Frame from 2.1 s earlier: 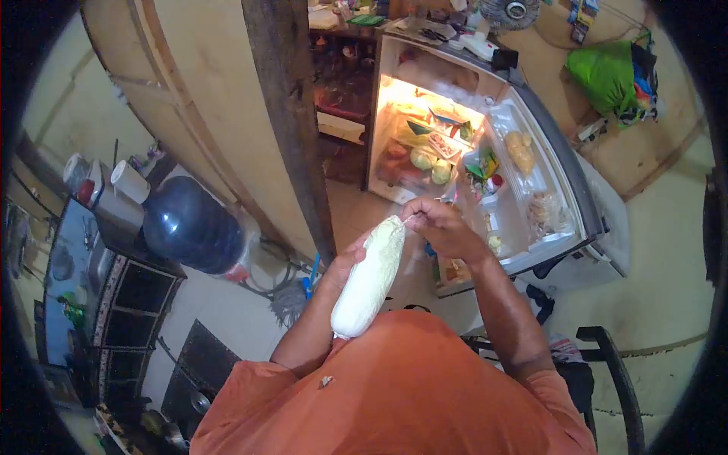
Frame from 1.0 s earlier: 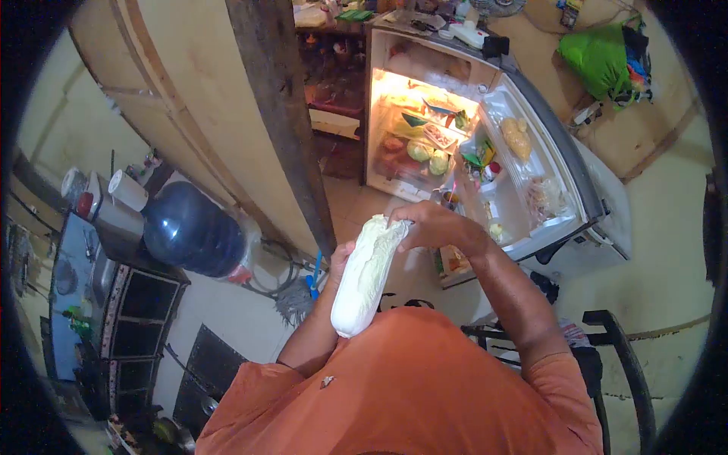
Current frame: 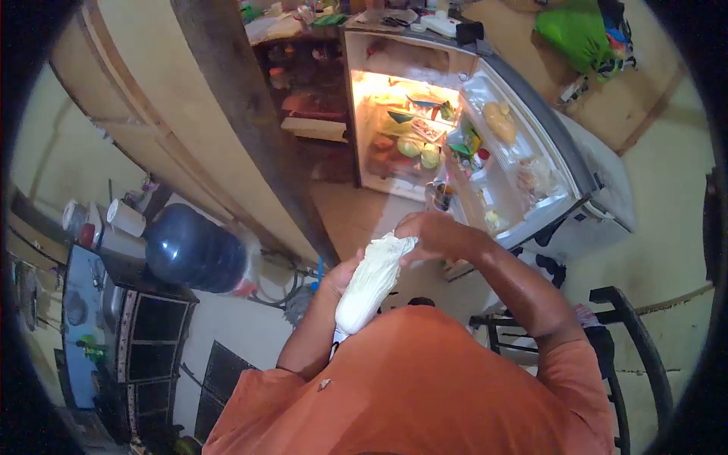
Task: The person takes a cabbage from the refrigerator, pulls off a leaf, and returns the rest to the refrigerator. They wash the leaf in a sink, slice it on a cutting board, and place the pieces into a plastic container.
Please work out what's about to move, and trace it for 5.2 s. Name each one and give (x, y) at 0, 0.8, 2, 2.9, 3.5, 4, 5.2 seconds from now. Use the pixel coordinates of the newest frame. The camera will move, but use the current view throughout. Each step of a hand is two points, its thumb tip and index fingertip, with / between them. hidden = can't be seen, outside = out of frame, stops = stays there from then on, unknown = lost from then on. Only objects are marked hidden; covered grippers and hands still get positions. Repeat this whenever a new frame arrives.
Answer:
napa cabbage head: (371, 283) (371, 276) (369, 255) (384, 207) (409, 201) (430, 229) (394, 230)
napa cabbage leaves: hidden hidden (396, 239) (429, 193) (494, 273) (525, 248) (423, 210)
left hand: (357, 241)/(391, 248) (375, 252)/(391, 246) (373, 229)/(381, 216) (381, 171)/(381, 169) (386, 166)/(404, 168) (407, 193)/(423, 196) (421, 242)/(429, 224)
right hand: (406, 260)/(399, 238) (411, 257)/(402, 232) (391, 246)/(386, 230) (420, 247)/(411, 211) (439, 254)/(446, 243) (480, 250)/(482, 244) (414, 259)/(411, 243)

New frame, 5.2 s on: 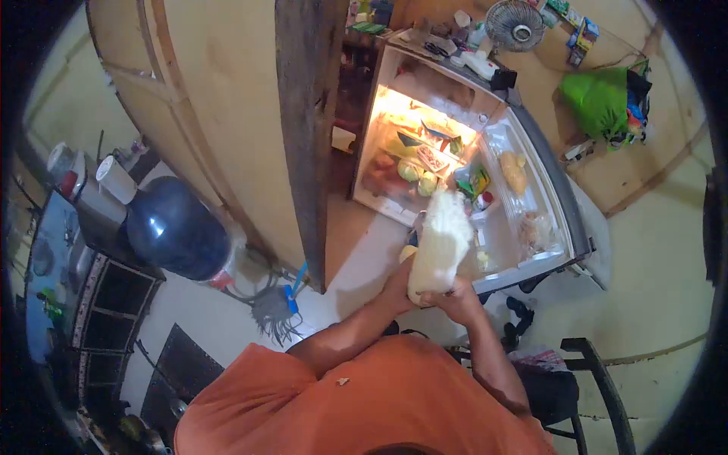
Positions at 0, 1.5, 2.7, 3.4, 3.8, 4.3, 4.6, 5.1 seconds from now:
napa cabbage head: (409, 259) (396, 389) (320, 446) outside (318, 452) (341, 434) (366, 407) (376, 386)
napa cabbage leaves: (441, 246) (414, 350) (334, 425) (304, 432) (326, 435) (379, 387) (415, 342) (418, 335)
left hand: (434, 276)/(443, 260) (376, 371)/(398, 369) (302, 451)/(322, 421) (278, 443)/(311, 445) (308, 438)/(335, 441) (315, 417)/(357, 417) (342, 388)/(377, 385) (356, 366)/(384, 363)
right hand: (424, 291)/(423, 275) (412, 362)/(403, 350) (320, 440)/(315, 425) (301, 444)/(289, 426) (324, 449)/(310, 433) (362, 402)/(356, 388) (393, 364)/(395, 348) (407, 348)/(398, 336)

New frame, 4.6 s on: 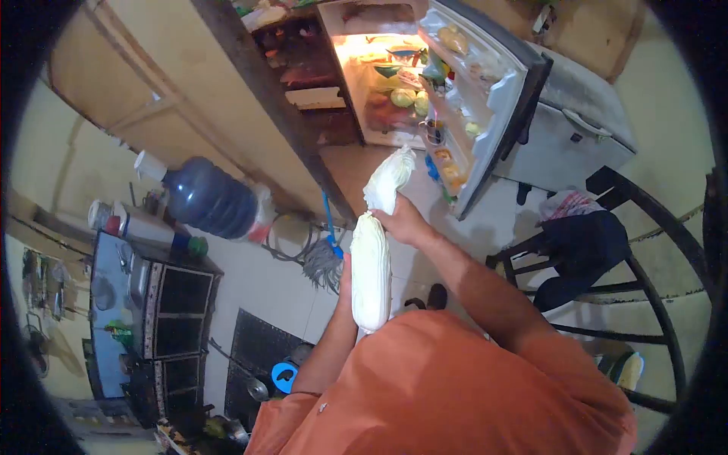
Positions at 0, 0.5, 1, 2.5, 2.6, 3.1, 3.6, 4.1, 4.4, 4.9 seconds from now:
napa cabbage head: (370, 273) (378, 251) (331, 217) (360, 216) (357, 217) (349, 208) (351, 224) (357, 224) (347, 226) (340, 227)
napa cabbage leaves: (388, 182) (390, 177) (368, 156) (412, 139) (413, 139) (384, 138) (357, 161) (350, 164) (332, 161) (322, 161)
left hand: (337, 250)/(376, 247) (350, 229)/(382, 227) (322, 224)/(344, 201) (349, 208)/(371, 183) (347, 211)/(367, 183) (355, 213)/(349, 181) (356, 223)/(362, 195) (362, 221)/(358, 191) (359, 220)/(353, 189) (351, 222)/(351, 196)
right hand: (373, 208)/(374, 196) (382, 189)/(373, 184) (354, 162)/(355, 157) (397, 145)/(395, 145) (398, 145)/(399, 146) (375, 160)/(379, 146) (347, 178)/(359, 160) (351, 180)/(360, 162) (341, 180)/(349, 165) (339, 182)/(342, 163)

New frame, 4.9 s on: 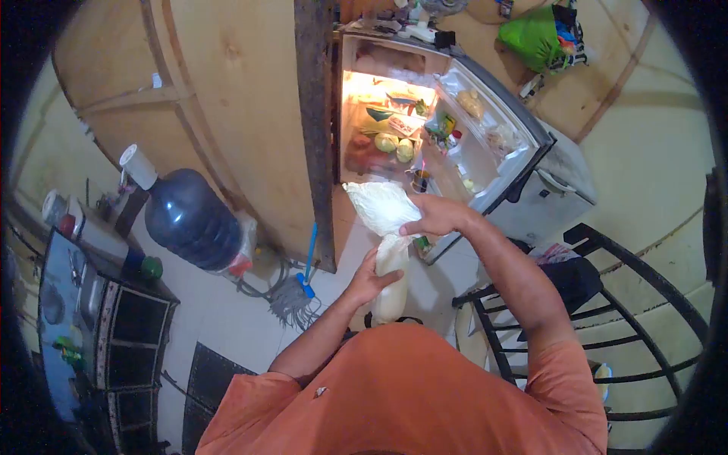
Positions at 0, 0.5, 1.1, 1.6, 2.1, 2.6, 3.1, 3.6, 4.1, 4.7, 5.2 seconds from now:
napa cabbage head: (391, 275) (387, 270) (387, 278) (385, 290) (376, 285) (359, 253) (359, 253) (346, 260) (319, 372) (342, 452) outside
napa cabbage leaves: (382, 208) (400, 206) (387, 224) (370, 234) (375, 235) (413, 194) (390, 225) (382, 268) (291, 353) (326, 443) outside
left hand: (401, 270)/(395, 245) (395, 273)/(394, 254) (362, 262)/(384, 251) (382, 262)/(393, 254) (370, 254)/(386, 255) (358, 249)/(369, 240) (368, 261)/(348, 242) (351, 264)/(323, 250) (321, 377)/(299, 379) (347, 453)/outside outside
right hand: (404, 233)/(399, 213) (403, 217)/(396, 206) (391, 248)/(393, 234) (390, 266)/(403, 249) (397, 258)/(400, 242) (414, 206)/(415, 198) (400, 239)/(387, 242) (373, 260)/(365, 262) (327, 351)/(323, 354) (353, 444)/(342, 441) outside

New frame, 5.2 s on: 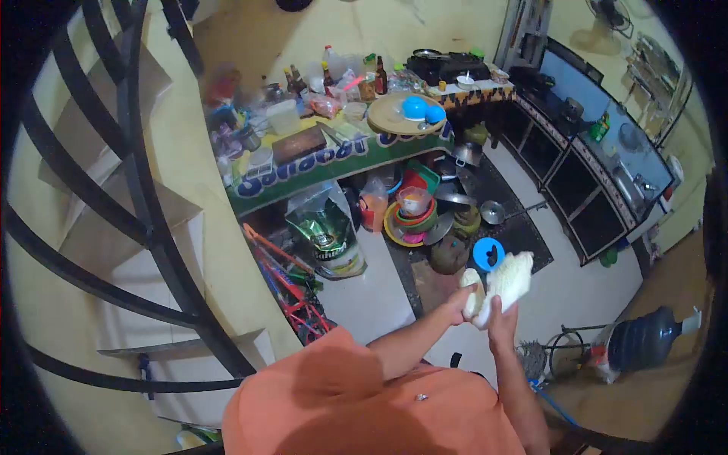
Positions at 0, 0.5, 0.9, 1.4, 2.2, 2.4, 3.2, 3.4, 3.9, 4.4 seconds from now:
napa cabbage head: (472, 293) (471, 272) (490, 243) (442, 240) (530, 232) (520, 227) (389, 173) (367, 155) (349, 141) (343, 132)
napa cabbage leaves: (507, 284) (498, 254) (535, 239) (516, 254) (550, 225) (541, 226) (396, 159) (371, 143) (351, 129) (348, 126)
left hand: (477, 279)/(482, 284) (469, 258)/(478, 259) (496, 246)/(499, 233) (429, 231)/(437, 229) (533, 419)/(535, 419) (483, 444)/(478, 447) (377, 170)/(385, 168) (354, 157)/(362, 156) (342, 147)/(345, 148) (334, 130)/(341, 135)
right hand: (498, 294)/(506, 284) (490, 257)/(498, 252) (543, 238)/(533, 230) (512, 262)/(507, 258) (511, 215)/(519, 198) (491, 210)/(504, 199) (389, 173)/(388, 173) (362, 154)/(367, 155) (343, 140)/(350, 143) (341, 136)/(346, 139)

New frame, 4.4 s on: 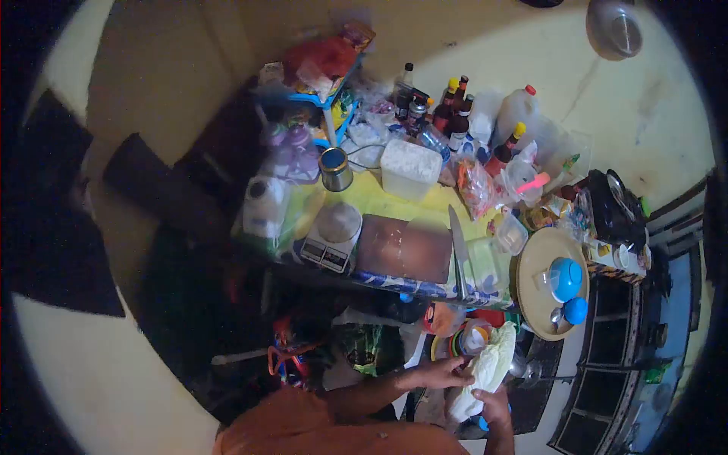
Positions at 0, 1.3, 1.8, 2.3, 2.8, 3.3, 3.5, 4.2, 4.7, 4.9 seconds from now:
napa cabbage head: (483, 373) (495, 375) (499, 372) (502, 366) (503, 350) (501, 351) (500, 341) (513, 358) outside outside
napa cabbage leaves: (497, 359) (508, 362) (512, 359) (512, 355) (511, 338) (508, 339) (506, 330) (526, 347) outside outside
white lidded plastic container: (408, 169) (410, 168) (447, 182) (444, 179) (444, 179) (444, 179) (444, 179) (444, 179) (444, 179) hidden
left hand: (475, 379)/(478, 362) (388, 158)/(379, 157) (425, 169)/(417, 172) (386, 156)/(366, 145) (383, 142)/(368, 142) (385, 147)/(384, 146) (385, 148)/(386, 145) (519, 346)/(527, 330) outside outside
right hand: (476, 390)/(478, 370) (486, 390)/(491, 371) (488, 391)/(493, 371) (496, 386)/(499, 371) (489, 373)/(489, 364) (478, 331)/(480, 325) (484, 315)/(488, 306) (503, 379)/(506, 355) outside outside

